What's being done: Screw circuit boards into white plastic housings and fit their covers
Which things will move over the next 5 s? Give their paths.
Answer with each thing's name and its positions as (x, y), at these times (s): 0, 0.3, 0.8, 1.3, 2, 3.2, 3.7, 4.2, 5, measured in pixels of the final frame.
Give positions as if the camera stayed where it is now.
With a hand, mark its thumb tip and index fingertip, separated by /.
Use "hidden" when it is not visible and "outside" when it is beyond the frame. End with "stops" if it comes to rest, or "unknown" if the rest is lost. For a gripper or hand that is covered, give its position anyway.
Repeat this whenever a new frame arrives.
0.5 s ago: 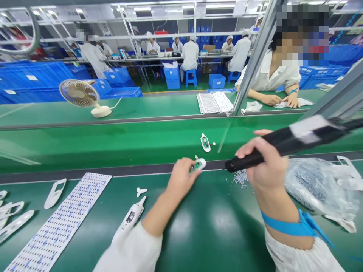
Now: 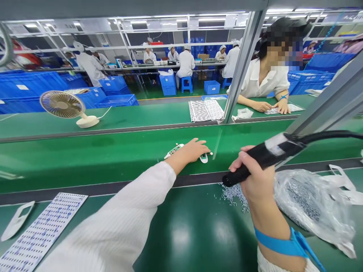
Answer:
black electric screwdriver: (262, 158) (236, 164) (232, 177) (219, 188) (215, 181) (223, 186) (231, 179) (238, 172) (234, 167)
white housing with circuit board: (203, 156) (203, 163) (180, 216) (184, 211) (193, 206) (195, 203) stops
white housing with circuit board: hidden hidden hidden hidden hidden hidden (114, 255) (121, 259) (166, 233)
white plastic cover with window: (91, 266) (91, 266) (91, 266) (91, 266) (91, 266) (102, 259) outside outside outside
left hand: (196, 155)/(209, 154) (196, 169)/(202, 162) (200, 217)/(201, 203) (201, 216)/(197, 202) (196, 209)/(193, 205) (105, 264)/(106, 249) (58, 268)/(52, 261) (101, 258)/(112, 246) (166, 242)/(173, 227)
right hand: (240, 152)/(244, 151) (218, 161)/(220, 159) (208, 181)/(208, 172) (193, 194)/(193, 186) (190, 185)/(196, 182) (246, 173)/(222, 174) unknown

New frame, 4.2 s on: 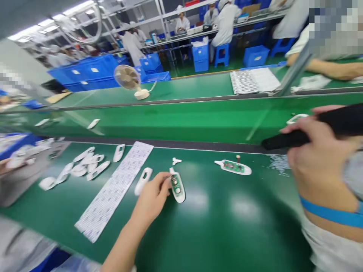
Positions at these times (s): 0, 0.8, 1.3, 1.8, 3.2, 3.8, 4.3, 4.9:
black electric screwdriver: (318, 127) (316, 120) (284, 149) (264, 159) (245, 168) (233, 154) (263, 142) (296, 129)
white housing with circuit board: (177, 186) (209, 179) (194, 183) hidden (215, 181) (216, 180) (216, 181) (208, 181)
left hand: (170, 178)/(173, 175) (213, 182)/(218, 174) (232, 190)/(231, 189) (231, 193)/(225, 185) (217, 184)/(214, 179) (217, 184)/(214, 181) (217, 184)/(214, 181) (209, 195)/(206, 170)
right hand: (300, 119)/(318, 115) (281, 125)/(286, 120) (261, 158)/(260, 148) (239, 168)/(243, 158) (222, 169)/(224, 161) (210, 159)/(218, 157) unknown

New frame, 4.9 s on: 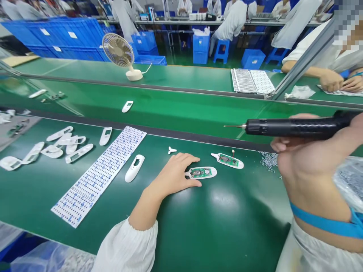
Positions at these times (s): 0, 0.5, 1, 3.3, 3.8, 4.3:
black electric screwdriver: (295, 127) (272, 153) (315, 150) hidden (334, 127) (351, 116)
white housing with circuit board: (200, 173) (199, 172) (177, 170) (171, 176) stops
left hand: (202, 186)/(201, 162) (195, 178)/(196, 168) (164, 166)/(175, 159) (115, 143)/(120, 141) unknown
right hand: outside/(297, 128) (291, 146)/(258, 147) (325, 134)/(296, 139) unknown

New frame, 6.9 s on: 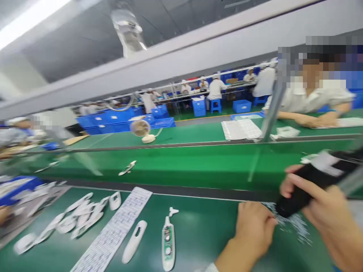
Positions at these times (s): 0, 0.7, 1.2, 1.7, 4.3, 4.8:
black electric screwdriver: (315, 180) (323, 176) (299, 174) (306, 176) (346, 179) outside
left hand: (279, 225)/(274, 219) (271, 211)/(275, 211) (267, 208)/(268, 207) (269, 206)/(263, 204) unknown
right hand: (284, 175)/(285, 172) (298, 165)/(296, 163) (279, 167)/(279, 165) (287, 164)/(284, 162) (345, 159)/(332, 162) (352, 158)/(345, 160)

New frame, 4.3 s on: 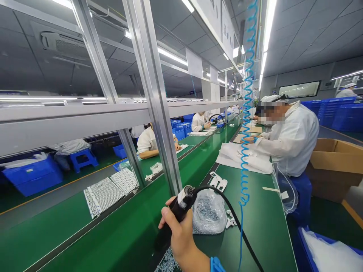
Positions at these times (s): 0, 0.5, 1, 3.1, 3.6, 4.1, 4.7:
black electric screwdriver: (174, 218) (177, 213) outside hidden (164, 216) (176, 213) (168, 232)
right hand: (165, 208)/(169, 205) (164, 207)/(169, 203) outside unknown

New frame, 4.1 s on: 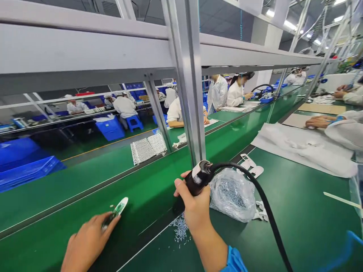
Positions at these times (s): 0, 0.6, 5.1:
black electric screwdriver: (193, 185) (182, 200) hidden
left hand: (120, 214)/(114, 213) (138, 261)/(149, 264) unknown
right hand: (177, 179)/(182, 177) (164, 199)/(171, 192) unknown

